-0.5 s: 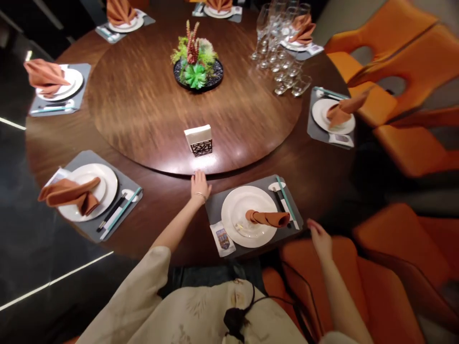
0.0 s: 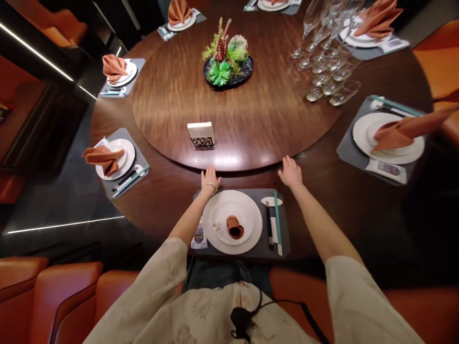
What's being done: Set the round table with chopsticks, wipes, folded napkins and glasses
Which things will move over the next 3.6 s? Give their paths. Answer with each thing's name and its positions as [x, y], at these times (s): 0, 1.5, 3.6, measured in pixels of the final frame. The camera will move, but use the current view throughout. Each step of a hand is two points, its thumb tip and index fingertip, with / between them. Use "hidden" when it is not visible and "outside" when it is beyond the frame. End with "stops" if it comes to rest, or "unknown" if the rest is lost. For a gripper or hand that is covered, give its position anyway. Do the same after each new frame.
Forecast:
round wooden turntable: [233, 94] [223, 97] [223, 97]
clear glass tumbler: hidden [280, 151] [265, 174]
left hand: [220, 177]/[214, 167] [227, 181]/[228, 169] [206, 176]/[200, 165]
right hand: [281, 169]/[284, 158] [273, 154]/[289, 150] [275, 173]/[274, 176]

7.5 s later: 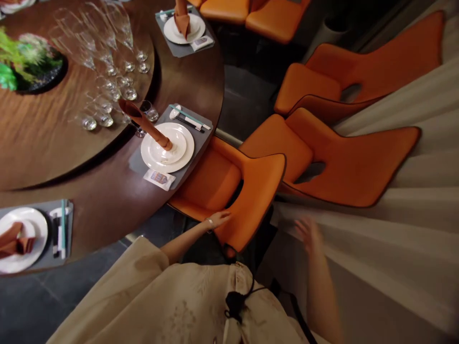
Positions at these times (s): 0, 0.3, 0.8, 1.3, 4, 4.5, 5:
orange dining chair: [231, 191] [229, 190] [231, 188] [236, 191] [251, 188] [245, 175] [245, 175]
orange dining chair: [319, 162] [324, 162] [323, 155] [329, 132] hidden [297, 77] [297, 69]
left hand: [231, 219]/[232, 216] [259, 230]/[247, 210] [272, 205]/[259, 186] [273, 205]/[260, 187] [293, 163]/[293, 163] [285, 115]/[278, 105] [290, 111]/[280, 108]
right hand: [312, 223]/[309, 222] [373, 195]/[371, 198] [369, 181]/[367, 188] [318, 139]/[309, 130] unknown

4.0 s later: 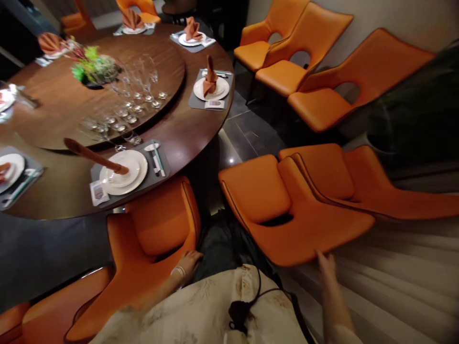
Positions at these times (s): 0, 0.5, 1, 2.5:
orange dining chair: [151, 253] [161, 237] stops
orange dining chair: hidden [266, 179] [273, 171] [269, 94]
left hand: [198, 261]/[204, 260] [228, 208]/[233, 194] [234, 208]/[234, 197] [296, 112]/[290, 104]

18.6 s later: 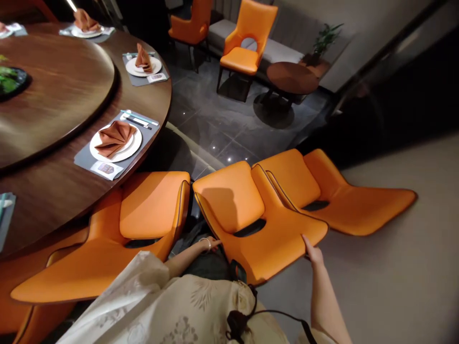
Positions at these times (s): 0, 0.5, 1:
orange dining chair: [255, 220] [244, 195] [225, 142]
left hand: [225, 246]/[222, 249] [225, 224]/[221, 218] [197, 152]/[195, 153]

